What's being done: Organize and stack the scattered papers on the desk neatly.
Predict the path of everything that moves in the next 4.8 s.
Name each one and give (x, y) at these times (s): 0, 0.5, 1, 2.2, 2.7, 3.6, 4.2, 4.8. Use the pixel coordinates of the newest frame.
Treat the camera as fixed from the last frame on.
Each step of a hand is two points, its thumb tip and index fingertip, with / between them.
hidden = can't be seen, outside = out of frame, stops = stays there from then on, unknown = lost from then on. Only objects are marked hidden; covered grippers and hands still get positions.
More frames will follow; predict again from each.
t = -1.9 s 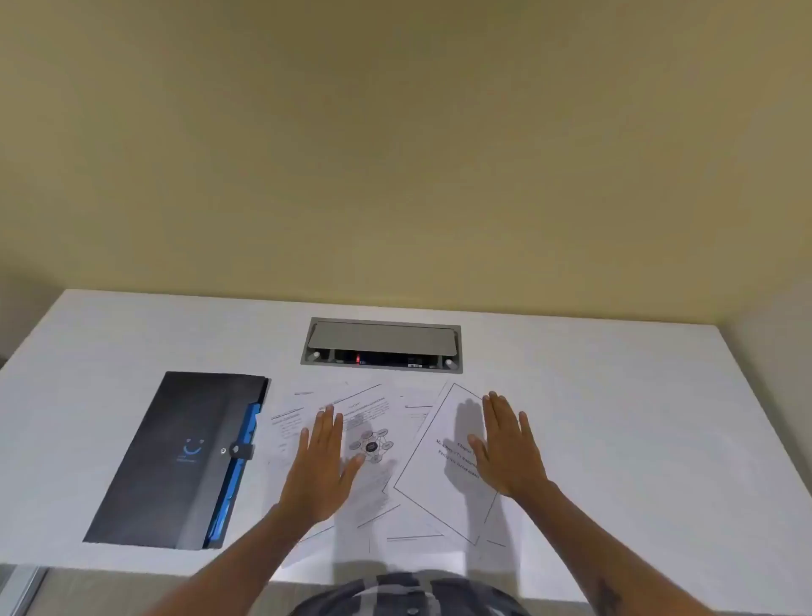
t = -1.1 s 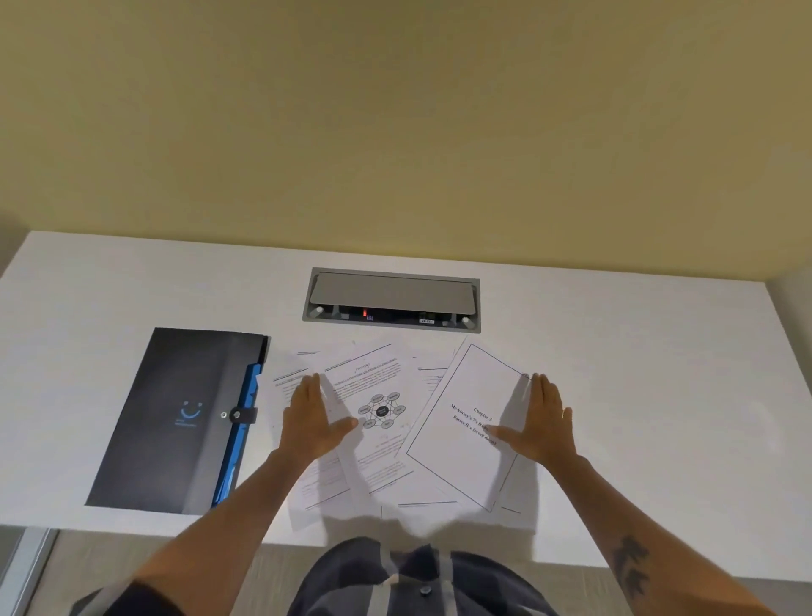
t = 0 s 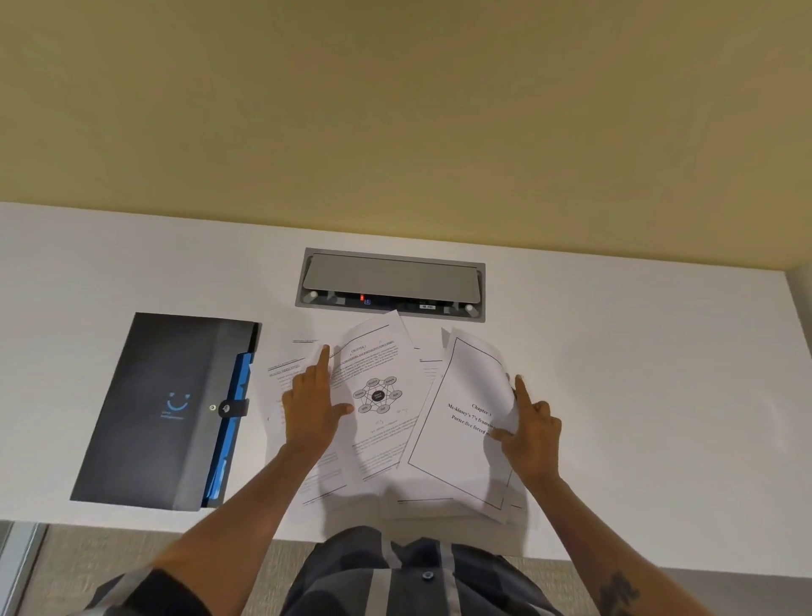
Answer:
paper stack with bordered title page: (467, 420) (467, 421) (467, 425) (411, 423) (366, 408) (333, 432) (352, 447) (393, 461)
sheet with circle network diagram: (377, 398) (376, 400) (374, 399) (352, 417) hidden hidden hidden hidden
sheet with printed table: (429, 370) (429, 370) (429, 370) (429, 370) (429, 370) (431, 429) (451, 432) (480, 470)
left hand: (359, 403)/(328, 352) (358, 404)/(320, 363) (357, 401)/(309, 347) (331, 391)/(311, 360) (327, 391)/(323, 393) (291, 426)/(272, 420) (308, 446)/(293, 439) (343, 447)/(330, 432)
right hand: (492, 433)/(521, 380) (490, 437)/(519, 380) (490, 438)/(532, 390) (446, 414)/(454, 395) (405, 394)/(415, 365) (437, 416)/(471, 351) (468, 410)/(472, 402) (442, 414)/(430, 408)

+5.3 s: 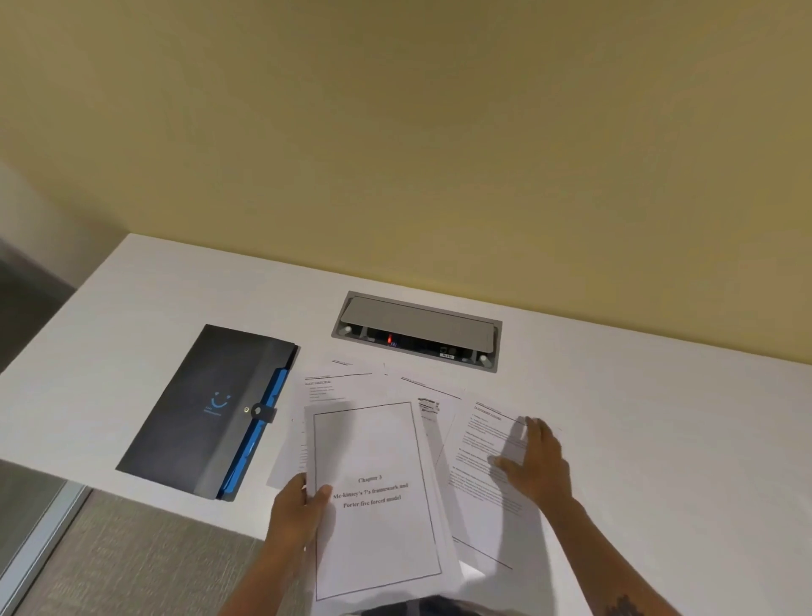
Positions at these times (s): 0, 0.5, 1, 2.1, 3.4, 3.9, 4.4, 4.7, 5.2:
paper stack with bordered title page: (374, 493) (358, 503) (368, 498) (372, 505) (318, 503) (339, 498) (324, 510) (296, 519) (262, 527)
sheet with text paragraphs: (490, 480) (491, 488) (501, 493) hidden hidden hidden hidden hidden hidden
sheet with three illustrations: (434, 419) (434, 419) (434, 419) (434, 419) (457, 447) (433, 465) hidden hidden hidden
text sheets with headings and bullets: (327, 394) (327, 394) (327, 394) (327, 394) (327, 394) (327, 394) (327, 394) (327, 394) (315, 424)
left hand: (328, 489)/(321, 483) (309, 511)/(307, 508) (319, 502)/(318, 494) (326, 513)/(320, 501) (271, 536)/(271, 512) (287, 515)/(287, 493) (280, 535)/(279, 509) (250, 549)/(244, 520) (213, 558)/(210, 526)
right hand: (491, 455)/(527, 421) (504, 487)/(536, 435) (533, 495)/(535, 492) (424, 462)/(406, 470) (495, 447)/(498, 444) (456, 446)/(442, 436) (359, 475)/(351, 468) (361, 435)/(373, 426) (345, 427)/(390, 363)

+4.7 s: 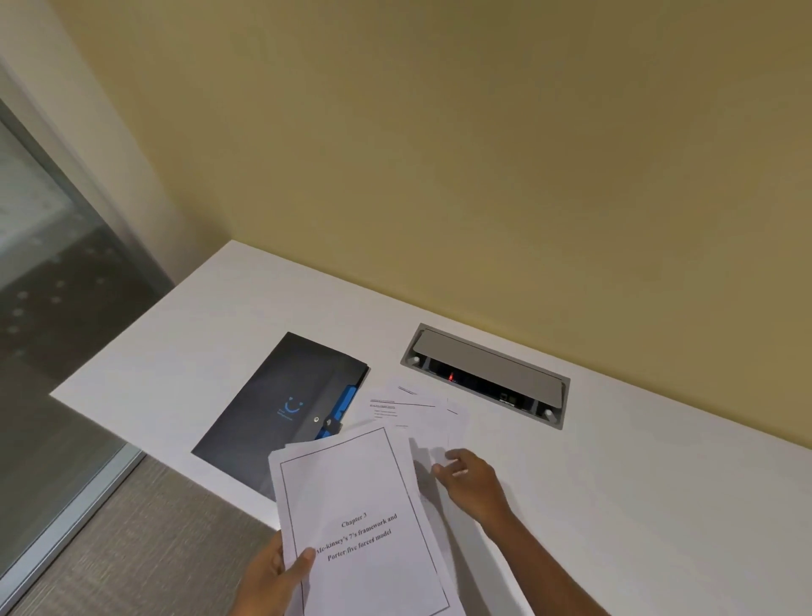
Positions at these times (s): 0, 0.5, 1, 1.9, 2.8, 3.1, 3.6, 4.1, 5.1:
paper stack with bordered title page: (359, 536) (323, 537) (325, 508) (439, 508) (479, 471) (478, 475) (469, 495) (475, 486) (474, 493)
text sheets with headings and bullets: (419, 425) (398, 445) (406, 454) hidden hidden hidden hidden hidden hidden
left hand: (315, 557)/(310, 526) (277, 558)/(275, 525) (279, 527)/(279, 499) (395, 491)/(391, 469) (427, 459)/(421, 436) (434, 468)/(427, 439) (423, 480)/(426, 461) (424, 478)/(428, 456) (420, 490)/(418, 460)
right hand: (435, 464)/(444, 458) (411, 453)/(461, 399) (422, 460)/(437, 447) (486, 490)/(479, 475) (517, 483)/(528, 460) (514, 494)/(529, 474) (497, 514)/(509, 492) (498, 507)/(529, 486) (498, 521)/(511, 506)

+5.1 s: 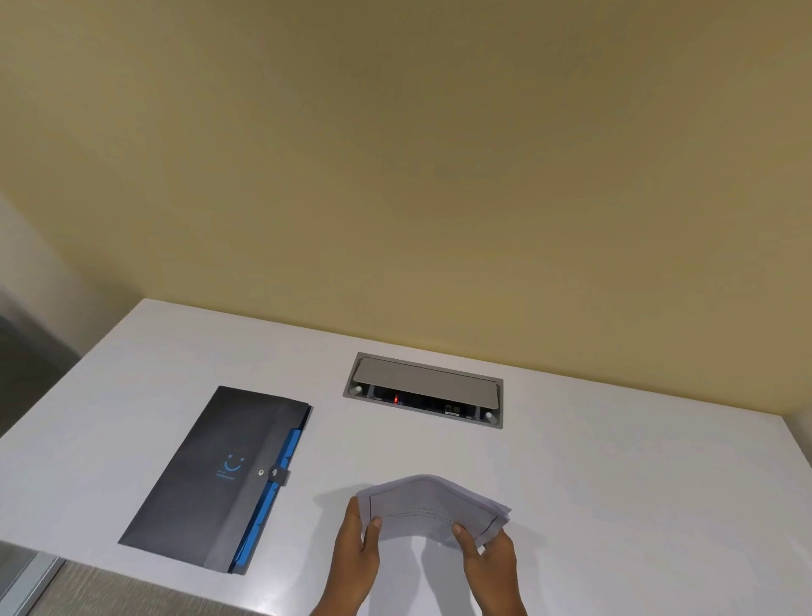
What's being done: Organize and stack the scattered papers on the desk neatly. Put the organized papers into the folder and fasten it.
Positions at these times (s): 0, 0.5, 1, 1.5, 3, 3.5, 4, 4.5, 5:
black and blue smiley folder: (222, 475) (222, 475) (222, 475) (218, 466) (309, 481) (387, 496) (381, 491) (392, 493) (393, 494)
paper stack with bordered title page: (428, 509) (432, 516) (437, 538) (450, 562) (493, 508) (470, 464) (427, 489) (402, 487) (398, 488)
left hand: (375, 520)/(370, 490) (375, 527)/(381, 510) (294, 536)/(300, 527) (259, 522)/(240, 499) (300, 492)/(308, 452) (374, 496)/(373, 460) (381, 491)/(378, 460) (380, 496)/(373, 464) (383, 500)/(379, 468)
right hand: (455, 531)/(464, 513) (453, 533)/(461, 515) (470, 558)/(470, 547) (478, 584)/(485, 577) (528, 525)/(528, 514) (499, 471)/(503, 454) (446, 474)/(451, 455) (402, 480)/(412, 458) (393, 489)/(402, 478)

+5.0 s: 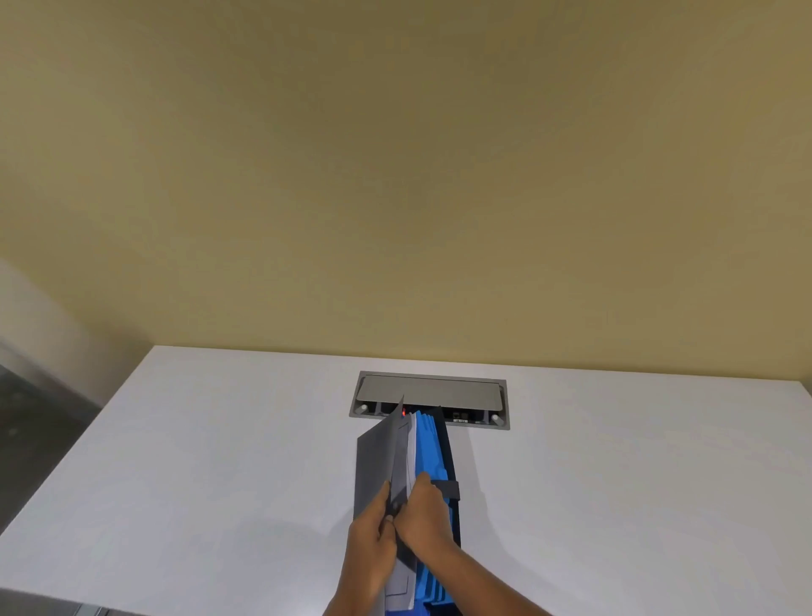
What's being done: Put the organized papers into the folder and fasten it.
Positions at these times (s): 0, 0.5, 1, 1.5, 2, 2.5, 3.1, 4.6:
black and blue smiley folder: (393, 508) (401, 518) (410, 522) (405, 518) (401, 516) (399, 515) (402, 515) (285, 409)
paper stack with bordered title page: (403, 502) (433, 507) hidden hidden hidden hidden hidden hidden
left hand: (387, 515)/(382, 483) (428, 524)/(420, 494) (456, 546)/(439, 506) (424, 573)/(398, 518) (423, 573)/(395, 517) (423, 572)/(395, 516) (357, 552)/(328, 512) (250, 422)/(247, 425)
right hand: (399, 503)/(407, 491) (443, 505)/(447, 499) (507, 548)/(499, 545) (460, 512)/(462, 518) (451, 516)/(455, 512) (447, 509)/(453, 504) (452, 527)/(468, 508) (317, 434)/(329, 415)

